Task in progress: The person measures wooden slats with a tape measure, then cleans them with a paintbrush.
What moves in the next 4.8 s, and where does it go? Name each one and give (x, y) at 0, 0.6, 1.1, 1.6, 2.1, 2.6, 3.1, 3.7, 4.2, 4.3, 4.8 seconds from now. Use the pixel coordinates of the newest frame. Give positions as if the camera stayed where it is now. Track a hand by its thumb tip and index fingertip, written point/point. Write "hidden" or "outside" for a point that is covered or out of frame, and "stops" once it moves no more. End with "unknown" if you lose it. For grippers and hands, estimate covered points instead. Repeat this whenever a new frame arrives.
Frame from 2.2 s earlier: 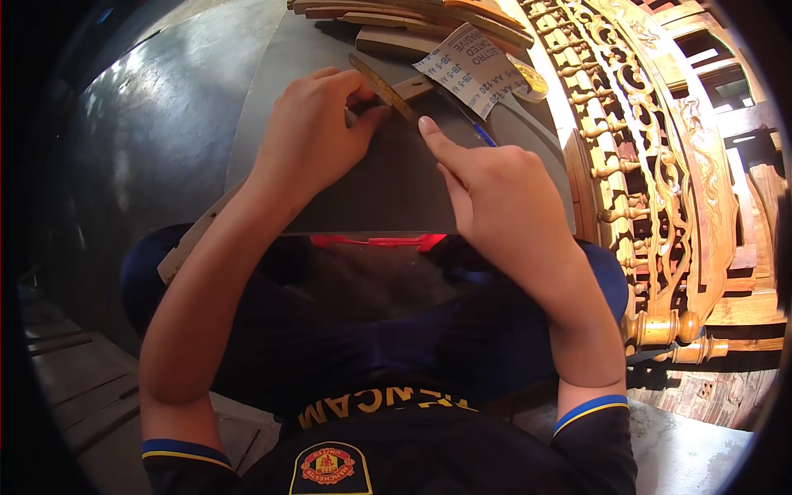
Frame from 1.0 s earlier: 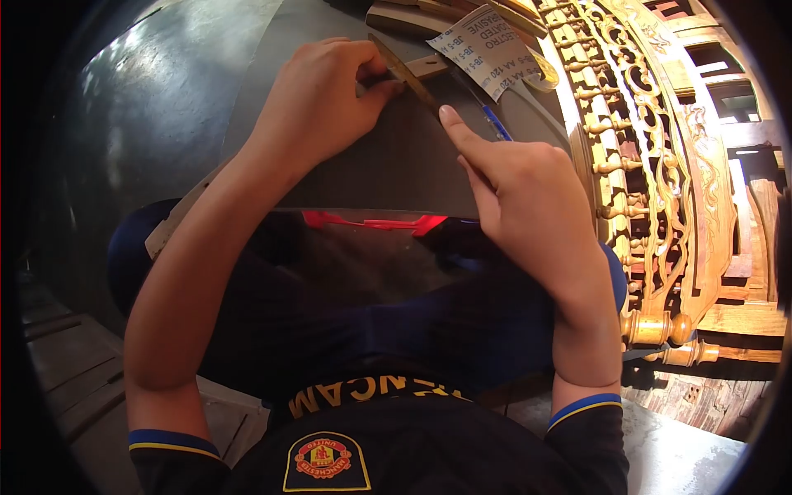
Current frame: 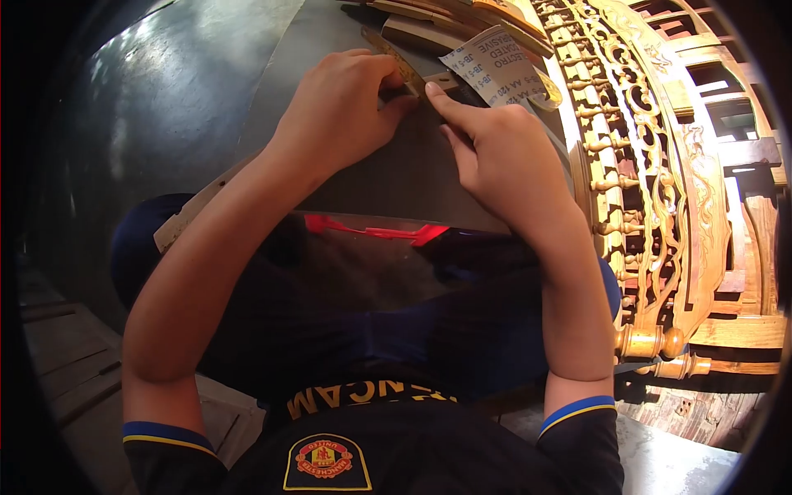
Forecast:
rusty yellow hacksaw blade: (418, 85) (442, 111) (418, 85) (446, 119) (423, 92) (428, 100) (438, 115) (418, 84) (437, 103) (414, 75) (429, 95)
curved wooden slat with holes: (241, 167) (235, 172) (239, 159) (234, 172) (237, 166) (254, 160) (259, 157) (273, 160) (267, 161) (262, 165) (261, 164)
right hand: (453, 137)/(431, 98) (462, 153)/(445, 114) (450, 129)/(434, 95) (468, 158)/(446, 119) (453, 141)/(435, 102) (452, 142)/(436, 101) (458, 157)/(437, 113) (449, 136)/(432, 89) (458, 154)/(441, 106) (448, 137)/(430, 90) (469, 159)/(447, 101)

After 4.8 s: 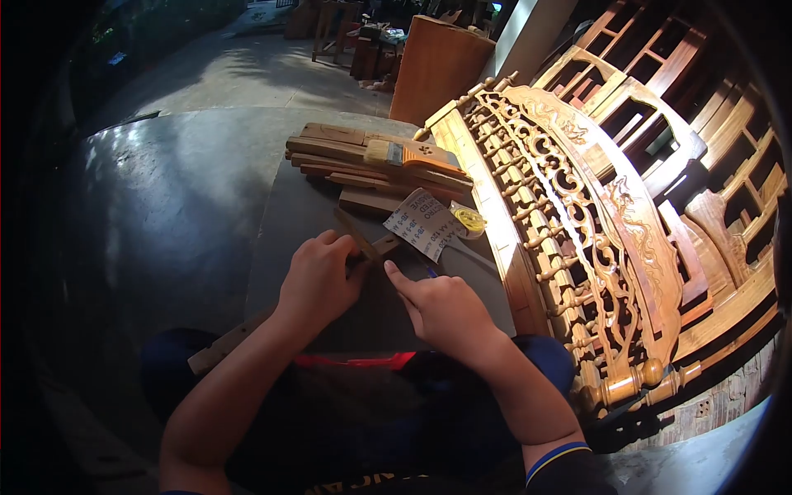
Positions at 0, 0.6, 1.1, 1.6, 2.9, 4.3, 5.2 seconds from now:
rusty yellow hacksaw blade: (377, 260) (365, 245) (390, 270) (371, 246) (419, 289) (425, 271) (434, 290)
curved wooden slat with holes: (267, 317) (267, 317) (267, 316) (267, 316) (271, 309) (301, 283) (265, 297)
left hand: (361, 268)/(351, 257) (360, 266)/(351, 256) (361, 266)/(351, 255) (360, 266)/(351, 255) (364, 262)/(351, 255) (346, 287)/(359, 272) (347, 291)/(354, 277)
right hand: (412, 301)/(390, 262) (400, 289)/(381, 253) (406, 302)/(390, 270) (396, 285)/(379, 255) (438, 319)/(419, 286) (446, 285)/(448, 274) outside

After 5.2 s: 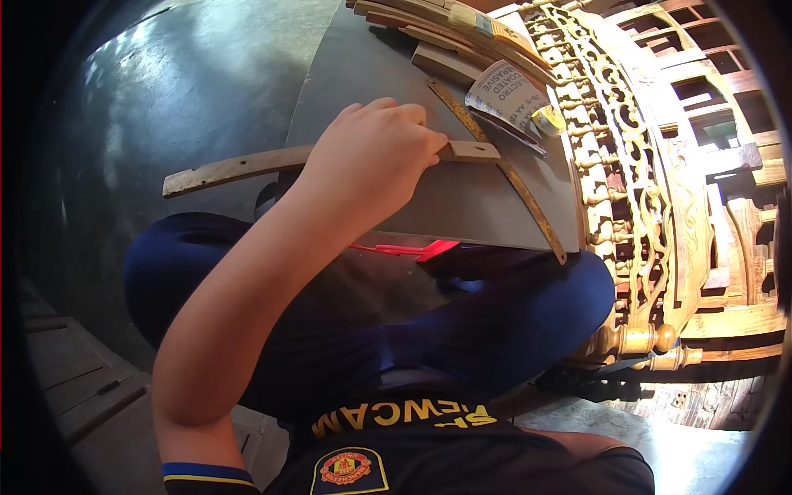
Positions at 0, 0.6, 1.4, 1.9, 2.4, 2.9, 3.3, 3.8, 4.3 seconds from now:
curved wooden slat with holes: (309, 155) (309, 156) (358, 124) (351, 140) (351, 140) (351, 140) (333, 139) (327, 129) (326, 118)
orange-handled paintbrush: (497, 31) (497, 31) (497, 31) (574, 28) (589, 62) (557, 62) (616, 160) (593, 104) (589, 110)
left hand: (425, 156)/(433, 141) (424, 157)/(432, 139) (414, 126)/(427, 95) (447, 328)/(432, 310) (399, 383)/(398, 371) (405, 350)/(399, 345) (451, 168)/(442, 141) (442, 120)/(449, 94) (454, 98)/(468, 63)
right hand: (482, 420)/(481, 428) (481, 426)/(479, 432) (532, 60)/(523, 35) (591, 71)/(588, 55) (607, 105)/(604, 86) (582, 113)/(574, 87) (656, 135)/(641, 117) (623, 111)/(619, 107) (631, 111)/(621, 106)

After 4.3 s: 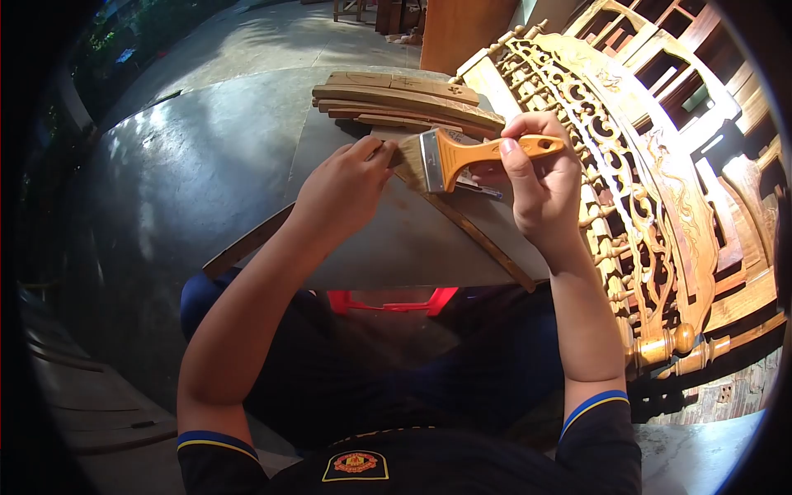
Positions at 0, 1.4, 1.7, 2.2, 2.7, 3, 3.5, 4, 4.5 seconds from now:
curved wooden slat with holes: (303, 208) (296, 204) (294, 206) (286, 196) (278, 198) (268, 199) (317, 234) (361, 240) (361, 237)
orange-handled paintbrush: (458, 156) (476, 120) (457, 131) (439, 138) (410, 159) (412, 161) (457, 106) (455, 125) (455, 125)
yellow tape measure: (498, 163) (498, 163) (498, 163) (498, 163) (498, 163) (498, 163) (498, 163) (503, 163) (520, 162)
left hand: (387, 175)/(393, 143) (372, 168)/(373, 142) (373, 168)/(373, 141) (358, 155)/(357, 129) (355, 152)/(351, 127) (344, 158)/(339, 139) (377, 228)/(380, 211) (407, 249)/(423, 232) (416, 249)/(428, 223)
right hand: (506, 137)/(505, 135) (497, 138)/(495, 135) (494, 145)/(490, 139) (504, 152)/(496, 137) (436, 144)/(429, 125) (445, 144)/(437, 130) (503, 108)/(500, 101) (508, 157)/(517, 142) (509, 180)/(519, 153)

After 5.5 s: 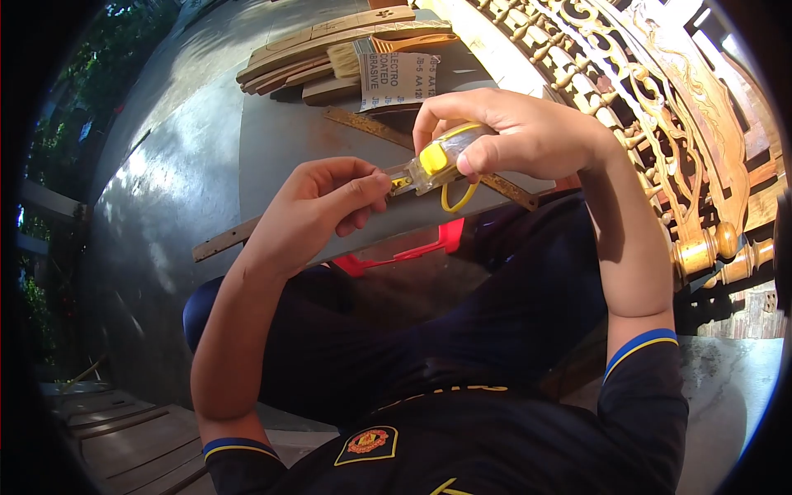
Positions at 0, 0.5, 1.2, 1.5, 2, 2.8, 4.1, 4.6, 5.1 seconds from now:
curved wooden slat with holes: (297, 208) (304, 194) (303, 194) (306, 194) (310, 200) (319, 199) (310, 199) (277, 210) (269, 210)
yellow tape measure: (450, 155) (487, 139) (483, 139) (481, 138) (478, 150) (483, 158) (468, 153) (400, 166) (396, 162)
left hand: (382, 178)/(387, 193) (369, 165)/(357, 163) (372, 167)/(361, 167) (377, 167)/(366, 165) (379, 177)/(376, 170) (380, 185)/(378, 174) (386, 200)/(376, 165) (388, 194)/(373, 166) (386, 188)/(379, 162)
right hand: (455, 173)/(430, 152) (494, 143)/(472, 135) (491, 140)/(473, 129) (488, 141)/(469, 131) (472, 161)/(462, 142) (475, 179)/(472, 156) (470, 178)/(452, 136) (409, 187)/(415, 148) (413, 175)/(413, 148)

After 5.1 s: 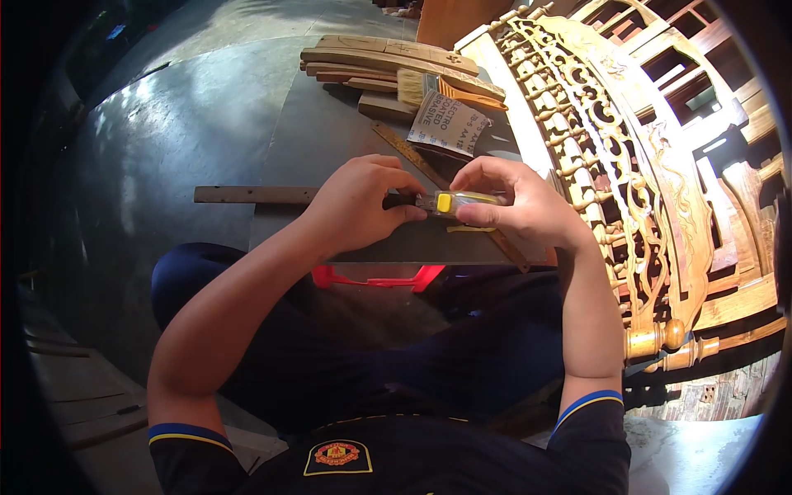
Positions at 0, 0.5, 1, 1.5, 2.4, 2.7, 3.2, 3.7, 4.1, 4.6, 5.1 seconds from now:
rusty yellow hacksaw blade: (437, 179) (437, 179) (437, 179) (437, 179) (437, 179) (437, 179) (460, 197) (444, 200) (429, 172) (415, 189) (410, 175)
curved wooden slat with holes: (316, 196) (319, 197) (320, 196) (341, 193) (326, 203) (322, 208) (320, 204) (295, 193) (279, 194) stops
yellow tape measure: (468, 204) (459, 193) (457, 184) (549, 139) (495, 144) stops
left hand: (420, 218)/(421, 193) (417, 228)/(436, 169) (416, 221)/(424, 173) (413, 213)/(406, 178) (361, 210)/(358, 191) (362, 219)/(356, 195) (362, 208)/(356, 192) (333, 192)/(328, 176) (361, 171)/(356, 159) (362, 166)/(350, 154) (362, 167)/(346, 154)
right hand: (460, 217)/(458, 193) (444, 204)/(451, 186) (441, 200)/(447, 174) (529, 131)/(531, 129) (481, 170)/(482, 159) (483, 176)/(485, 167) (472, 204)/(483, 191) (460, 217)/(460, 196) (437, 197)/(442, 175) (424, 247)/(406, 188) (413, 225)/(398, 171)

